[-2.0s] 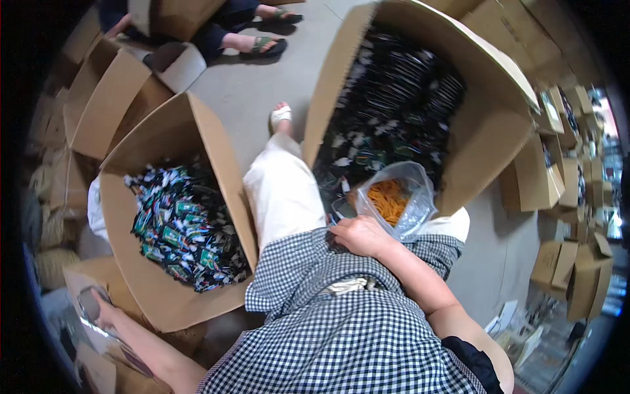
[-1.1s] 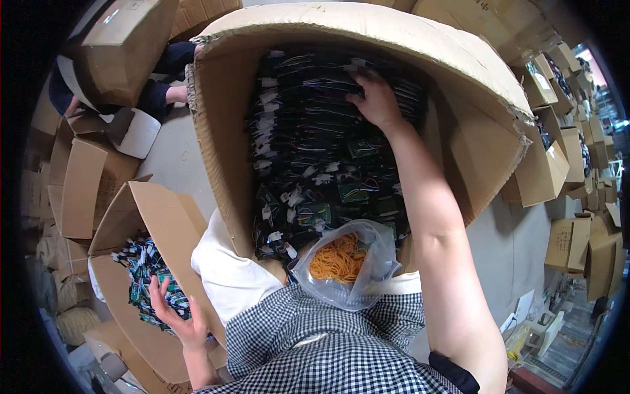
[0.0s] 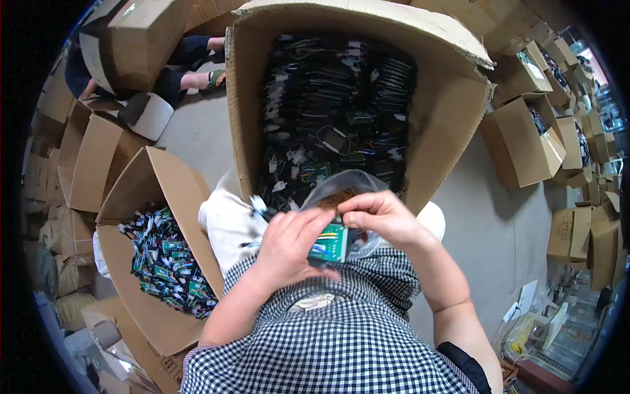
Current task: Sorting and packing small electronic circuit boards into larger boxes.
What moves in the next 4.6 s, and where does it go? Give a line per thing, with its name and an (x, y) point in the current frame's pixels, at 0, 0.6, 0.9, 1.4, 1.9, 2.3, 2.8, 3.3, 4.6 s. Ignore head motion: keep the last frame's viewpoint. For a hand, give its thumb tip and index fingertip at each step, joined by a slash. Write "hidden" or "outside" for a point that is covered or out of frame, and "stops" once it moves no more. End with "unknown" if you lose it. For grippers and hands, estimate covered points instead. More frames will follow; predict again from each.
stack of circuit board display modules: (328, 241) (305, 259) (312, 243) (258, 226) (273, 234) (309, 235) (315, 227) (257, 232) hidden
orange rubber band: hidden hidden hidden hidden (347, 205) (342, 231) (340, 226) (338, 221) hidden
left hand: (336, 271)/(332, 214) (318, 291)/(314, 241) (322, 273)/(318, 232) (249, 237)/(253, 226) (266, 248)/(271, 233) (294, 239)/(309, 224) (301, 237)/(309, 224) (259, 258)/(264, 231) (194, 274)/(184, 264)
right hand: (347, 217)/(335, 210) (329, 253)/(322, 236) (329, 233)/(321, 207) (356, 203)/(355, 201) (350, 208)/(353, 201) (354, 232)/(353, 227) (403, 237)/(375, 182) (329, 233)/(315, 191) (340, 88)/(342, 66)

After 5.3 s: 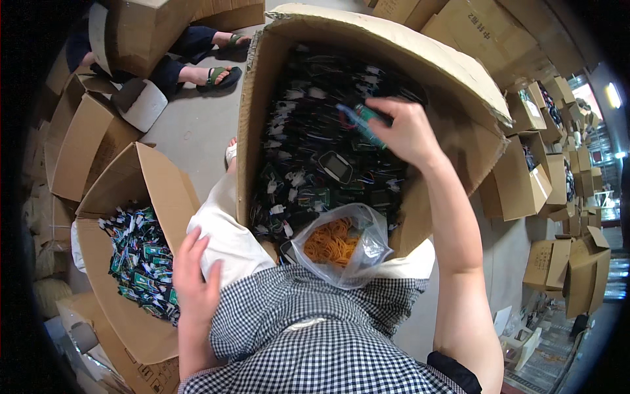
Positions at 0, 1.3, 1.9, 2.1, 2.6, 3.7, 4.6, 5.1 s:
stack of circuit board display modules: (368, 123) (280, 310) (295, 291) (284, 282) (250, 280) (243, 255) (262, 283) (127, 289)
orange rubber band: hidden hidden hidden hidden hidden (301, 297) (257, 282) hidden
left hand: (220, 265)/(207, 240) (267, 288)/(270, 259) (303, 305)/(298, 283) (287, 295)/(284, 274) (254, 295)/(254, 286) (237, 268)/(248, 252) (262, 305)/(258, 279) (134, 289)/(129, 288)
right hand: (371, 126)/(366, 104) (320, 319)/(325, 314) (298, 255)/(296, 236) (298, 248)/(291, 234) (326, 243)/(328, 243) (329, 302)/(319, 304) (313, 302)/(302, 244) (359, 139)/(367, 122)

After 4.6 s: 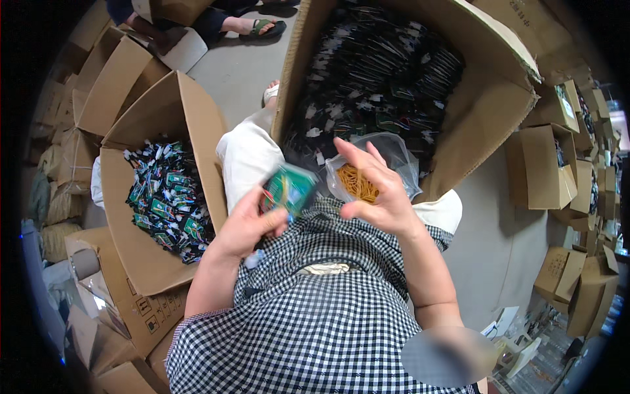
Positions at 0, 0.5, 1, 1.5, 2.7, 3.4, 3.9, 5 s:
stack of circuit board display modules: (289, 191) (142, 211) hidden hidden hidden hidden hidden hidden
stack of circuit board display modules: hidden hidden (415, 49) (345, 197) (239, 195) (253, 161) (277, 154) (264, 157)
single circuit board display module: hidden hidden hidden hidden hidden (411, 145) (408, 113) hidden
left hand: (285, 213)/(285, 189) (148, 211)/(144, 211) (156, 205)/(152, 203) (332, 194)/(350, 165) (250, 202)/(250, 179) (264, 179)/(262, 159) (314, 180)/(280, 123) (261, 177)/(262, 153)
right hand: (342, 211)/(339, 150) (400, 82)/(408, 70) (406, 58)/(405, 41) (348, 181)/(335, 153) (448, 172)/(464, 162) (406, 151)/(404, 148) (403, 136)/(412, 120) (354, 176)/(348, 170)

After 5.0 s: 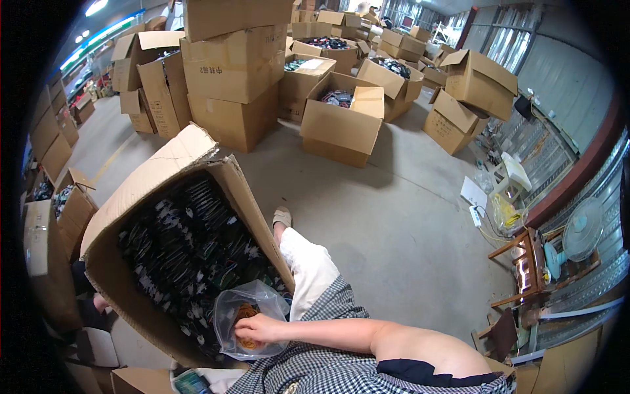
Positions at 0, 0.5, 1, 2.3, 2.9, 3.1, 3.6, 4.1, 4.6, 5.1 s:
stack of circuit board display modules: (192, 383) (172, 392) (217, 367) hidden (238, 390) outside hidden hidden hidden hidden
stack of circuit board display modules: hidden hidden hidden hidden hidden hidden hidden hidden (218, 224) (182, 353)
orange rubber band: hidden hidden (226, 352) (216, 366) (233, 386) hidden hidden hidden hidden hidden
left hand: (204, 393)/(190, 382) outside/(193, 393) (220, 374)/(227, 374) (262, 383)/(251, 366) outside/(222, 385) outside outside outside outside (180, 347)/(183, 334)
right hand: (241, 333)/(238, 332) (256, 321)/(257, 319) (233, 356)/(229, 352) (232, 381)/(204, 353) (246, 373)/(229, 368) (228, 293)/(226, 288) (227, 234)/(237, 218) (217, 253)/(207, 238) (220, 236)/(211, 228) (177, 258)/(176, 244)

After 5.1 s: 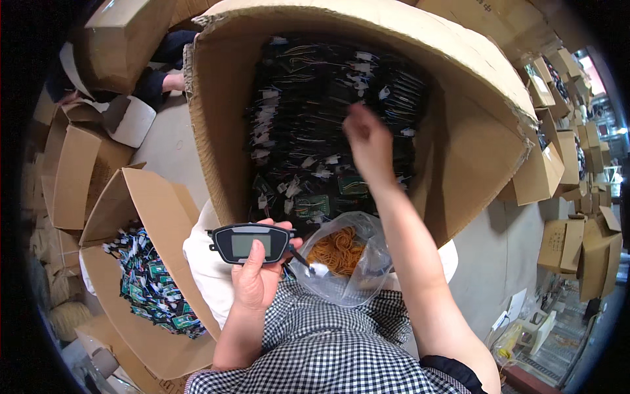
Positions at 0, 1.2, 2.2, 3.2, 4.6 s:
stack of circuit board display modules: (251, 243) (306, 310) (268, 275) (313, 288) (270, 302)
left hand: (260, 240)/(270, 217) (314, 323)/(314, 278) (268, 293)/(275, 277) (305, 315)/(317, 296) (272, 322)/(274, 302)
right hand: (344, 128)/(353, 111) (305, 314)/(282, 303) (355, 246)/(353, 240) (331, 278)/(335, 272) (310, 326)/(294, 273)

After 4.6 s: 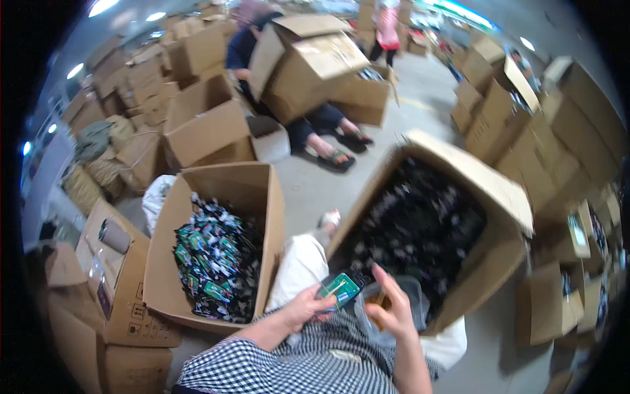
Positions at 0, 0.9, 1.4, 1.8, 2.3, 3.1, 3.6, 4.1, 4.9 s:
stack of circuit board display modules: hidden (425, 212) (420, 212) (410, 234) (367, 317) (345, 295) (355, 311) (344, 272) (357, 289)
left hand: (335, 301)/(339, 295) (242, 284)/(241, 283) (251, 269)/(251, 269) (317, 278)/(321, 251) (355, 333)/(376, 300) (345, 276)/(349, 271) (354, 312)/(357, 323) (342, 278)/(339, 279) (354, 290)/(354, 289)
right hand: (364, 311)/(374, 271) (415, 218)/(425, 202) (414, 217)/(414, 211) (416, 238)/(416, 223) (386, 318)/(369, 304) (370, 310)/(369, 294) (388, 294)/(393, 274) (376, 294)/(379, 288) (371, 301)/(375, 293)

